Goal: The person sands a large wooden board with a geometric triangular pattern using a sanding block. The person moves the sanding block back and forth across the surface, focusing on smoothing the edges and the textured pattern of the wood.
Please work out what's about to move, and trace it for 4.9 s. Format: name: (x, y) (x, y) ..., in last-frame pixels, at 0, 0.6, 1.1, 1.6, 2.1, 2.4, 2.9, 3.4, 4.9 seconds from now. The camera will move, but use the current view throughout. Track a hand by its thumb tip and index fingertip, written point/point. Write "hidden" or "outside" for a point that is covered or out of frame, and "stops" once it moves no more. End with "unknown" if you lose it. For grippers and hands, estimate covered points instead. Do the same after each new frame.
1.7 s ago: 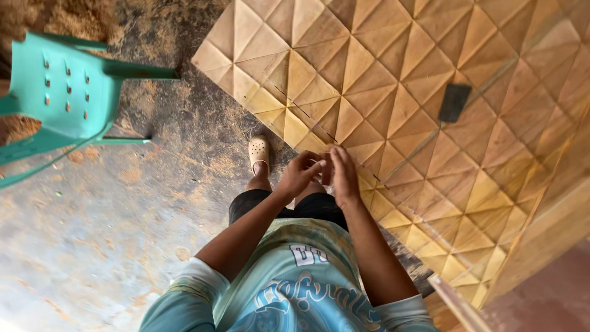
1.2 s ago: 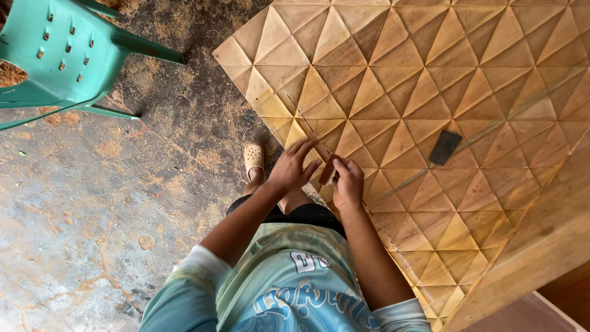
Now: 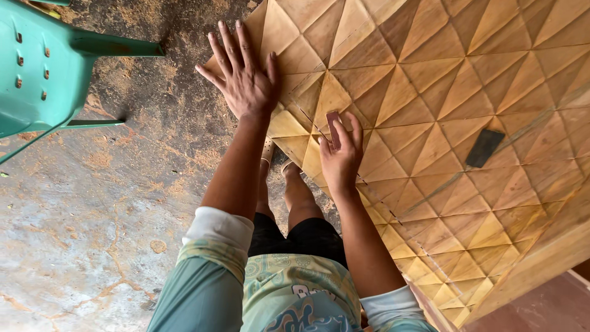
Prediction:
small reddish-brown sanding block: (334, 128) (318, 123) (324, 104) (323, 103) (323, 94) (326, 88) (317, 110) (323, 86) (317, 72)
left hand: (269, 52)/(236, 24) (277, 47)/(243, 19) stops
right hand: (326, 137)/(338, 122) (308, 138)/(318, 113) (315, 134)/(323, 105) (314, 128)/(324, 99) (313, 124)/(324, 94) (313, 125)/(324, 97) (309, 132)/(320, 99) (306, 113)/(321, 90) (310, 122)/(315, 87)

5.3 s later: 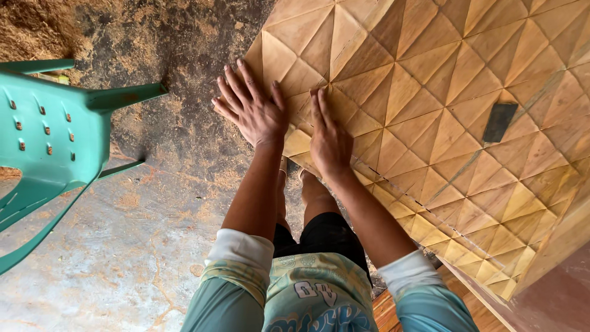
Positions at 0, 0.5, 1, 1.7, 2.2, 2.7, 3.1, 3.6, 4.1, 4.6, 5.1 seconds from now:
small reddish-brown sanding block: (316, 93) (317, 97) (318, 100) (315, 113) (315, 115) (322, 110) (321, 119) (315, 127) (320, 113) (315, 113) (323, 89)
right hand: (319, 137)/(315, 106) (316, 140)/(303, 114) (323, 138)/(321, 105) (315, 141)/(318, 109) (318, 144)/(316, 113) (318, 144)/(322, 115) (321, 149)/(320, 117) (316, 154)/(316, 122) (322, 148)/(320, 115) (313, 128)/(316, 98) (318, 136)/(323, 101)

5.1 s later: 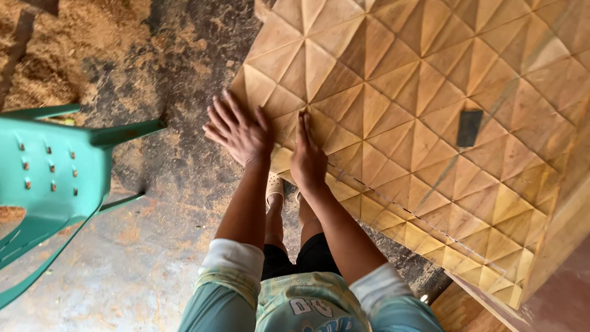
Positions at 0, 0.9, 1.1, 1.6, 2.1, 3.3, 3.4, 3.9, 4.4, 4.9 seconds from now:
small reddish-brown sanding block: (303, 115) (315, 155) (294, 153) (289, 160) (281, 156) (297, 149) (302, 155) (305, 136) (306, 153) (325, 123)
left hand: (255, 106)/(222, 93) (252, 111)/(223, 95) (250, 112)/(222, 96) (248, 117)/(222, 100) (249, 115)/(222, 100) (251, 109)/(223, 92) stops
right hand: (302, 158)/(304, 126) (321, 166)/(314, 148) (311, 172)/(296, 160) (300, 166)/(285, 158) (298, 167)/(280, 159) (306, 179)/(297, 154) (303, 179)/(298, 153) (307, 171)/(304, 142) (301, 166)/(307, 141) (311, 161)/(317, 134)

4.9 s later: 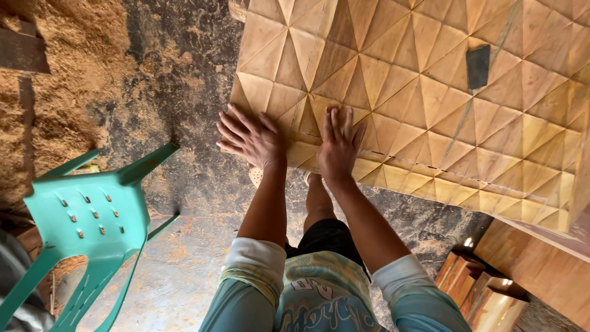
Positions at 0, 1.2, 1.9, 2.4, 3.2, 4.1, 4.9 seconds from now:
small reddish-brown sanding block: (331, 112) (321, 135) (311, 125) (287, 136) (298, 158) (291, 114) (326, 99)
left hand: (258, 116)/(228, 108) (261, 116)/(230, 108) (265, 122)/(241, 108) (299, 171)/(272, 158) (316, 191)/(295, 170) (287, 118)/(284, 108) (319, 122)/(330, 97)
right hand: (327, 150)/(326, 124) (323, 150)/(320, 123) (321, 145)/(311, 122) (312, 153)/(293, 143) (311, 157)/(291, 153) (351, 129)/(360, 114) (381, 106)/(401, 91)

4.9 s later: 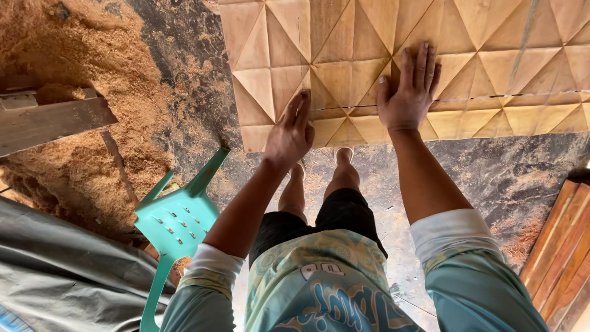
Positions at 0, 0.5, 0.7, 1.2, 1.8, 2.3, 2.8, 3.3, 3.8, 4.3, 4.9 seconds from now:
small reddish-brown sanding block: (304, 94) (302, 81) (303, 105) (300, 95) (298, 107) (297, 100) (296, 93) (295, 109) (297, 97) (298, 91) (298, 112)
left hand: (305, 121)/(307, 92) (304, 105)/(304, 83) (302, 126)/(306, 101) (307, 118)/(301, 92) (304, 125)/(302, 100) (300, 122)/(299, 96) (298, 124)/(298, 99) (296, 127)/(298, 101) (299, 122)/(299, 95) (299, 122)/(300, 96) (299, 126)/(304, 103)
right hand: (384, 75)/(407, 47) (387, 74)/(408, 47) (386, 72)/(410, 44) (381, 84)/(403, 58) (380, 81)/(401, 57) (376, 84)/(398, 59) (377, 82)/(398, 58) (377, 82)/(398, 57) (378, 82)/(400, 57) (378, 80)/(399, 54) (380, 79)/(403, 53)

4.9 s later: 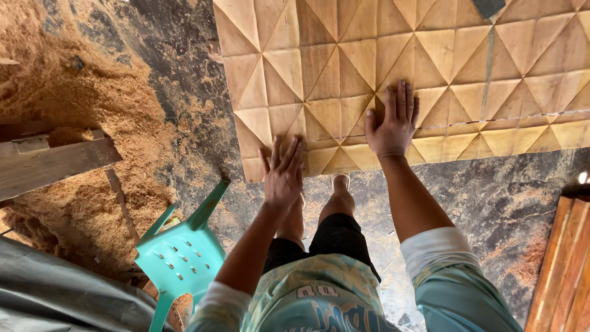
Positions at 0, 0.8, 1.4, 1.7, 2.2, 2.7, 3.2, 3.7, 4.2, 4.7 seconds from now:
small reddish-brown sanding block: (299, 140) (295, 132) (298, 135) (298, 132) (297, 127) hidden hidden hidden hidden hidden
left hand: (300, 153)/(304, 132) (300, 150)/(299, 129) (303, 147)/(302, 125) (292, 160)/(296, 133) (301, 147)/(297, 126) (305, 141)/(299, 120) (305, 142)/(302, 119) (290, 141)/(299, 115) (300, 151)/(302, 130) (304, 157)/(306, 135)

